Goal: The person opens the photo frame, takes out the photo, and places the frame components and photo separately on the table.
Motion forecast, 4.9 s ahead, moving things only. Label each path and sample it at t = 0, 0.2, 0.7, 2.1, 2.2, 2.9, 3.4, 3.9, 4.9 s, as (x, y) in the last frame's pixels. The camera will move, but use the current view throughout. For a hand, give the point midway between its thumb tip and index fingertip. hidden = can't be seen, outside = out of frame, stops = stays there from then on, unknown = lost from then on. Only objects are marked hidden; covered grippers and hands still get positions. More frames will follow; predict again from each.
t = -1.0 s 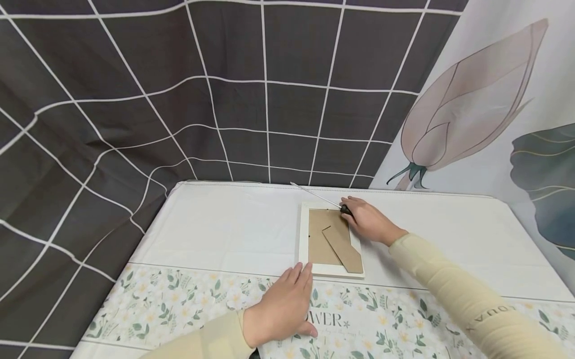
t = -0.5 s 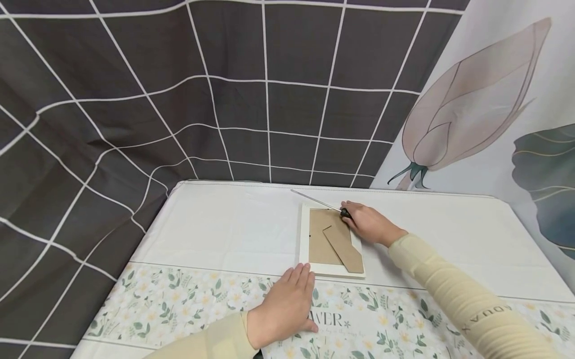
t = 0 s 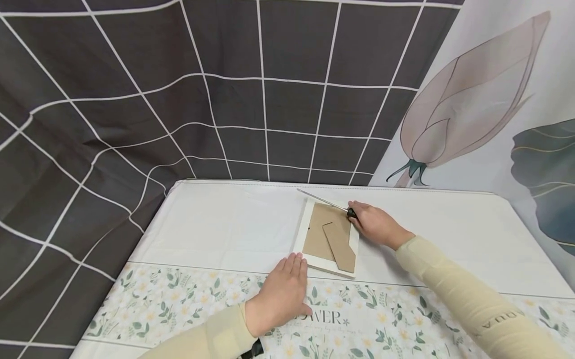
black-handled screwdriver: (341, 208) (347, 211) (356, 218) (363, 240) (363, 240) (371, 242) (362, 251) (360, 252) (357, 253)
left hand: (313, 289) (311, 281) (310, 265) (315, 228) (315, 227) (318, 221) (324, 227) (323, 228) unknown
right hand: (355, 210) (361, 213) (371, 228) (379, 256) (378, 256) (382, 255) (373, 265) (369, 268) (367, 265)

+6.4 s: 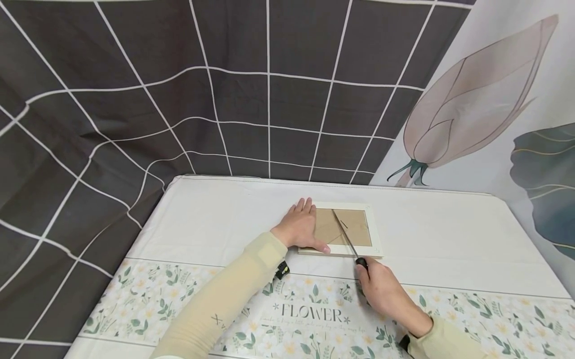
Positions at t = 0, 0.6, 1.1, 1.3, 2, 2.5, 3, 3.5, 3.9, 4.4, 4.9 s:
black-handled screwdriver: (355, 252) (354, 252) (355, 251) (355, 251) (354, 252) (358, 247) (390, 235) (423, 233) (443, 236) (453, 239) (452, 241)
right hand: (362, 268) (362, 263) (361, 267) (361, 268) (359, 267) (368, 259) (402, 242) (437, 241) (457, 246) (470, 251) (468, 254)

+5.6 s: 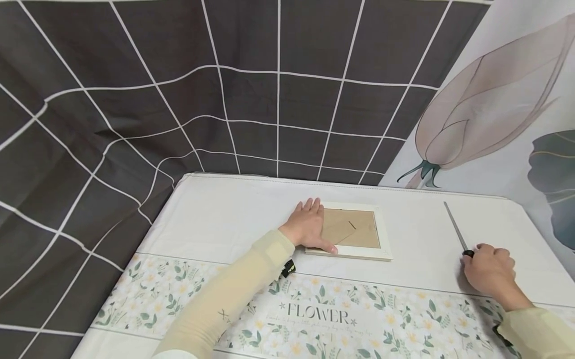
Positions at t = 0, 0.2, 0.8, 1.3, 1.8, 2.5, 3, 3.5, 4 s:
left hand: (333, 228) (334, 226) (326, 218) (318, 218) (317, 219) (317, 221) (316, 224) (315, 231) (313, 241)
right hand: (483, 254) (467, 247) (388, 256) (374, 266) (375, 265) (378, 261) (381, 254) (381, 245) (378, 238)

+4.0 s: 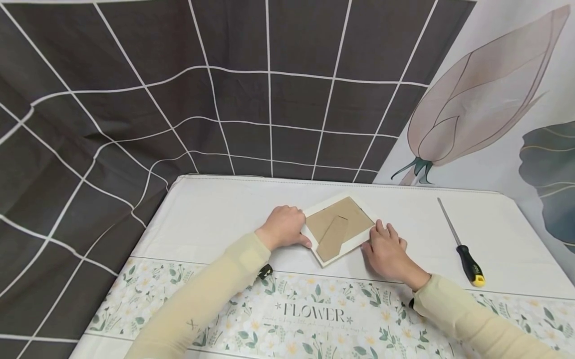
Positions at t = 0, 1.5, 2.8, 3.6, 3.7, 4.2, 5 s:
left hand: (308, 240) (323, 259) (336, 263) (340, 264) (339, 264) (338, 264) (328, 249)
right hand: (373, 236) (368, 216) (363, 209) (363, 209) (364, 209) (362, 207) (356, 193)

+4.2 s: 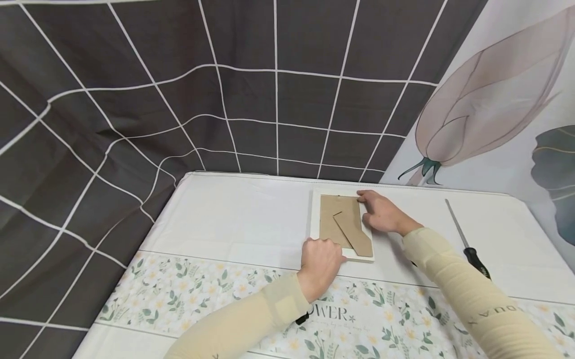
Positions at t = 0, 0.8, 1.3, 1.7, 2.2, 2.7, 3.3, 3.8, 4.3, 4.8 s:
cream photo frame: (341, 225) (342, 225) (342, 224) (344, 223) (347, 217) (351, 210) (351, 209) (349, 209) (345, 210) (340, 205)
left hand: (342, 263) (333, 248) (329, 249) (333, 243) (334, 240) (338, 240) (338, 236) (330, 233) stops
right hand: (367, 207) (362, 193) (362, 194) (365, 193) (363, 187) (374, 176) (373, 171) (373, 175) (370, 173) (360, 160)

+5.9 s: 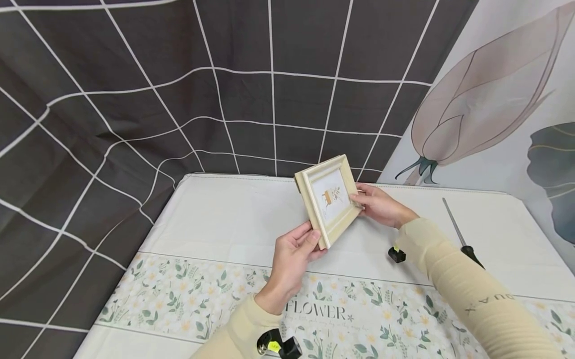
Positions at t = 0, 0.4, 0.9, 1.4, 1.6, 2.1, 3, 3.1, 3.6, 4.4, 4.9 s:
cream photo frame: (331, 198) (331, 202) (332, 208) (337, 219) (334, 226) (334, 235) (334, 227) (335, 223) stops
left hand: (322, 226) (326, 231) (325, 236) (305, 231) (294, 216) (316, 214) (322, 221) (322, 218) (319, 215) stops
right hand: (352, 190) (356, 192) (358, 195) (360, 201) (358, 204) (352, 206) (352, 192) (352, 187) (356, 210) (354, 220) (356, 220)

